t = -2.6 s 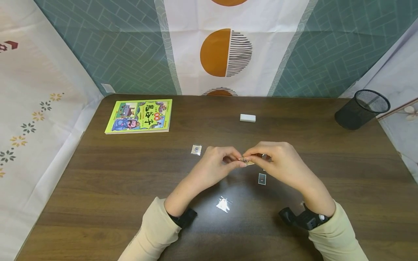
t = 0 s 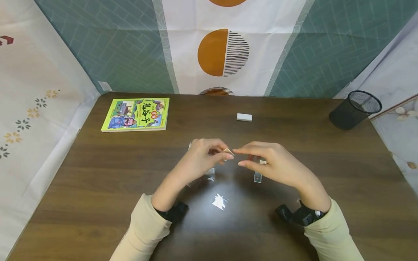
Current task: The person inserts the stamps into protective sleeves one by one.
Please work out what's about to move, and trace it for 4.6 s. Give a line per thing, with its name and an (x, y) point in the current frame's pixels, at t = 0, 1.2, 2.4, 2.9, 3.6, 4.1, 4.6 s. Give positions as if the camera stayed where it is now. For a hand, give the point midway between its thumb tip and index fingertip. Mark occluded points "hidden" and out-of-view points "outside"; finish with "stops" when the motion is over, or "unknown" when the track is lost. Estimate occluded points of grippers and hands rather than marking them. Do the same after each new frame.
beige stamp: (228, 152) (189, 162) stops
clear plastic sleeve: (228, 152) (189, 162) stops
clear plastic sleeve: hidden (193, 182) (196, 181) (195, 180) (197, 181) (197, 184) (205, 170)
left hand: (230, 157) (187, 159) (189, 179) (188, 185) (192, 184) (193, 188) (205, 169)
right hand: (237, 161) (259, 154) (266, 153) (265, 155) (263, 163) (264, 164) (267, 161)

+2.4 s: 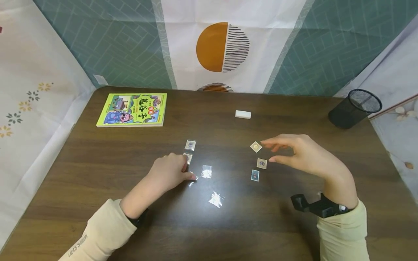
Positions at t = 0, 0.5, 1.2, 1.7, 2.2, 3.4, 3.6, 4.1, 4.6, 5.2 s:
beige stamp: (262, 164) (262, 164) (262, 163) (262, 161) (265, 158) (271, 124) (266, 125) (250, 142) (241, 148) (239, 152)
clear plastic sleeve: (193, 179) (192, 178) (194, 179) (194, 182) (203, 168) (219, 128) (230, 143) (235, 152) stops
left hand: (186, 177) (185, 183) (189, 182) (190, 186) (202, 167) (217, 127) (228, 142) (235, 153) stops
right hand: (265, 152) (264, 153) (262, 161) (262, 162) (265, 159) (277, 129) (270, 130) (253, 146) (244, 154) (242, 157)

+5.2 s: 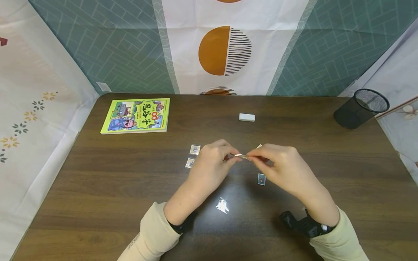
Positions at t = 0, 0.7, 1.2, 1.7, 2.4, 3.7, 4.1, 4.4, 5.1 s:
beige stamp: (246, 157) (248, 162) (249, 165) (246, 163) (248, 158) (244, 161) (243, 160) (241, 158) (240, 161)
clear plastic sleeve: (238, 155) (242, 160) (244, 164) (243, 163) (245, 158) (243, 161) stops
left hand: (239, 160) (240, 162) (241, 166) stops

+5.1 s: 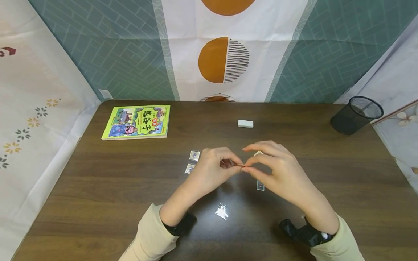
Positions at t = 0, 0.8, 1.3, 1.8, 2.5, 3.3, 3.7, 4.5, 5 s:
beige stamp: (238, 165) (238, 165) (218, 168) (194, 171) (189, 182) (191, 183) (187, 181) stops
clear plastic sleeve: (238, 165) (238, 165) (218, 168) (194, 171) (189, 182) (191, 183) (187, 181) stops
dark blue stamp: (261, 186) (261, 186) (261, 186) (261, 186) (261, 186) (260, 185) (261, 184) (266, 173) (263, 171)
left hand: (242, 169) (241, 170) (221, 169) (196, 175) (186, 180) (188, 182) (184, 182) (212, 177) (212, 181)
right hand: (242, 170) (242, 167) (248, 166) (265, 179) (261, 182) (260, 185) (260, 186) (266, 174) (263, 173)

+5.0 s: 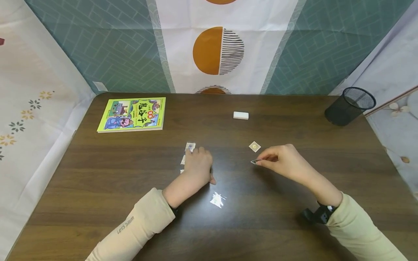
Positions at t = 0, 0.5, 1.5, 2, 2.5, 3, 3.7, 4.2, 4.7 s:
dark blue stamp: (256, 161) (252, 161) (229, 149) (249, 135) (245, 137) (242, 139) (233, 144) (234, 143) (231, 146)
clear plastic sleeve: (211, 173) (211, 177) (227, 152) (228, 150) (222, 144) (223, 143) (229, 150) stops
left hand: (208, 173) (207, 174) (231, 157) (228, 152) (223, 143) (223, 143) (229, 152) stops
right hand: (257, 164) (254, 162) (232, 150) (251, 138) (247, 140) (244, 141) (236, 148) (236, 146) (234, 149)

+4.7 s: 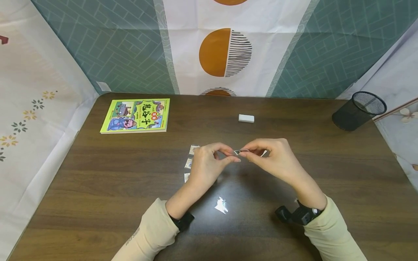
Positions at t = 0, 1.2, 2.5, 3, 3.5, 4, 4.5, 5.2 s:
dark blue stamp: (240, 152) (244, 159) (236, 153) (235, 156) (233, 155) (212, 164) (193, 175) (187, 191)
clear plastic sleeve: (236, 154) (240, 159) (235, 153) (234, 156) (232, 155) (212, 164) (193, 175) (187, 191)
left hand: (235, 157) (237, 161) (235, 156) (235, 158) (233, 157) (215, 168) (194, 180) (186, 193)
right hand: (241, 154) (244, 161) (242, 160) (239, 164) (235, 161) (239, 159) (244, 164) (262, 171)

